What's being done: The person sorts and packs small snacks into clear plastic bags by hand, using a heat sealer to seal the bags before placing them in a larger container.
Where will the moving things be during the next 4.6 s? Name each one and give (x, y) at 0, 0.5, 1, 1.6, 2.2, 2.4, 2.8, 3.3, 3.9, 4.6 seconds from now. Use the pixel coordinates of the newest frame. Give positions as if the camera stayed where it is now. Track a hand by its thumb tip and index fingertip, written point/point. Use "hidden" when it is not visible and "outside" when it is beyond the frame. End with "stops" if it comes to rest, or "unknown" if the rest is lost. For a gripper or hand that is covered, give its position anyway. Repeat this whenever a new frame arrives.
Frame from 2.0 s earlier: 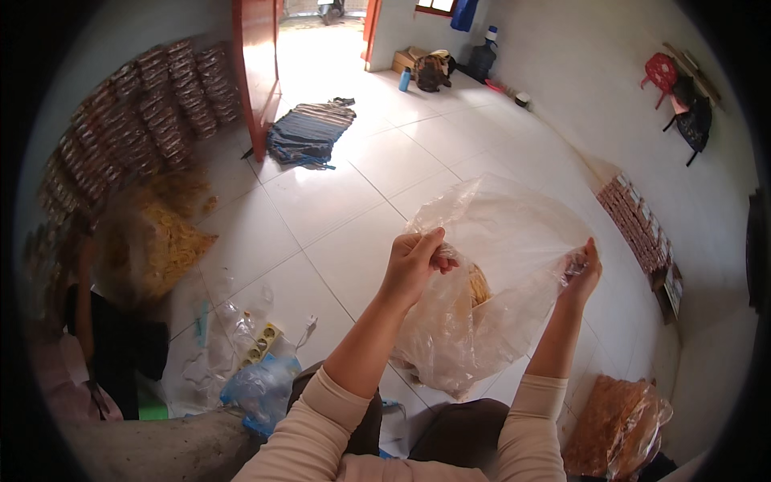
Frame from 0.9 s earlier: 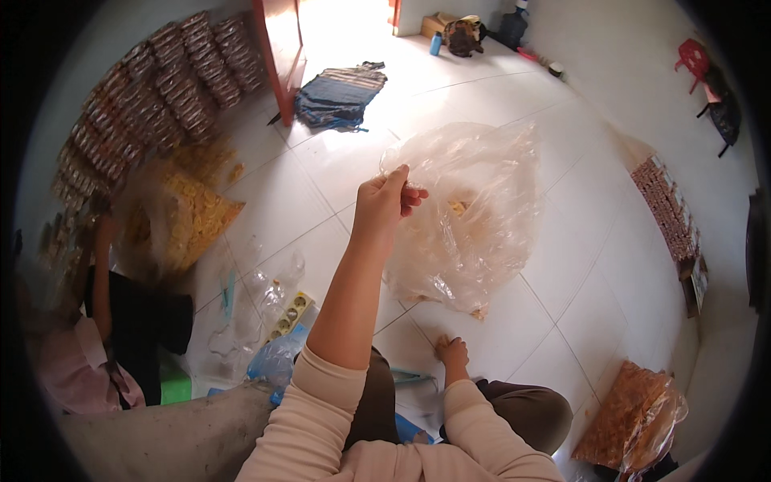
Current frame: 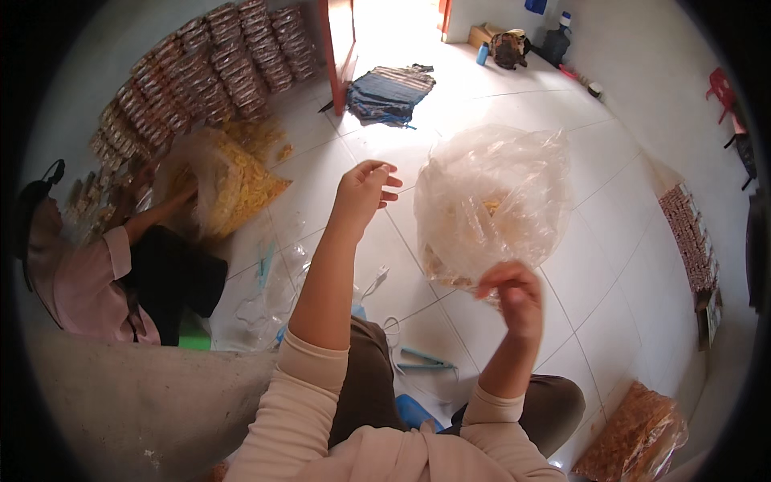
teal heat sealer with white cord: (424, 360) (422, 358) (400, 294) (443, 208) (448, 253) (445, 248) (444, 250) (441, 248) (442, 248) (445, 243)
left hand: (386, 170)/(395, 172) (357, 182)/(365, 179) (322, 184)/(327, 182) (443, 258)/(459, 223) (443, 241)/(451, 226) (438, 235)/(447, 226) (433, 234)/(438, 216) (429, 232)/(435, 210) (431, 236)/(437, 212) (456, 258)/(464, 246)
right hand: (501, 281)/(492, 270) (434, 368)/(440, 350) (411, 312)/(416, 311) (471, 254)/(462, 246) (469, 287)/(461, 279) stops

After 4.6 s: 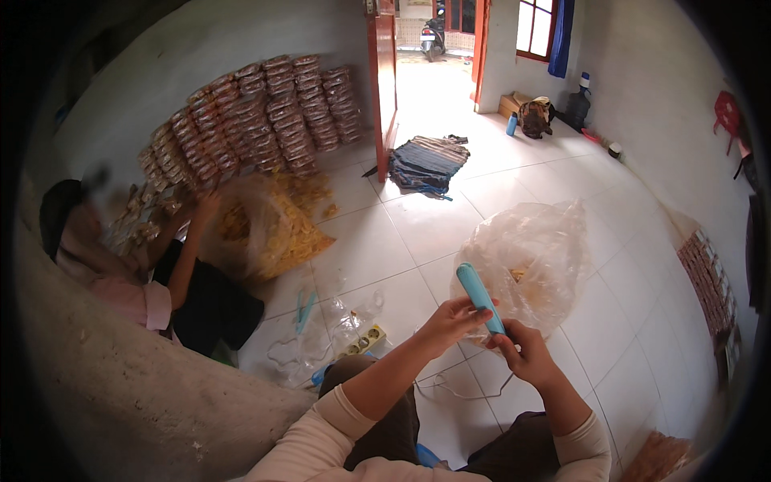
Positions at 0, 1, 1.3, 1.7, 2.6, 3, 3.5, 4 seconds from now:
teal heat sealer with white cord: (482, 301) (480, 305) (477, 307) (555, 271) (493, 313) (524, 294) (518, 298) (408, 300)
left hand: (489, 314)/(496, 305) (455, 277)/(468, 269) (440, 290)/(460, 260) (510, 358)/(521, 355) (512, 377)/(518, 378) (514, 380)/(522, 368) (488, 364)/(489, 341) (386, 296)/(379, 294)
right hand: (497, 338)/(494, 329) (494, 340)/(494, 333) (493, 340)/(493, 333) (552, 300)/(534, 292) (495, 345)/(508, 308) (519, 320)/(528, 302) (518, 324)/(524, 306) (420, 322)/(426, 294)

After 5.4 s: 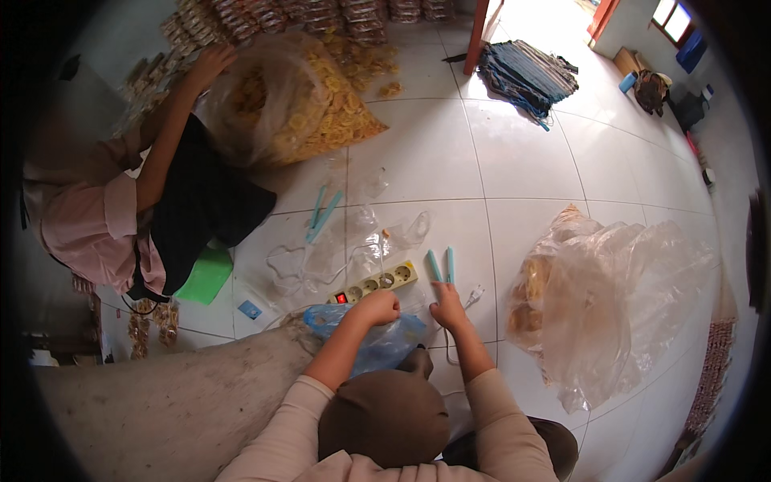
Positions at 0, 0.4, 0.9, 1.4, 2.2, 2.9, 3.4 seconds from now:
large clear plastic bag of snack packets: (599, 307) (599, 307) (599, 307) (599, 307) (599, 307) (593, 291) (612, 264)
blue plastic bag: (367, 339) (375, 336) (416, 306) (407, 213) (338, 196) stops
left hand: (397, 318)/(395, 313) (420, 321)/(418, 317) (401, 271)/(374, 235) (358, 212)/(360, 204) (437, 223)/(399, 173) (573, 239)/(570, 242) (580, 204)/(581, 213)
right hand: (433, 308)/(438, 281) (417, 344)/(416, 323) (466, 306)/(460, 300) (437, 240)/(450, 225) (538, 380)/(555, 324) (616, 303)/(630, 291) (668, 330)/(661, 315)

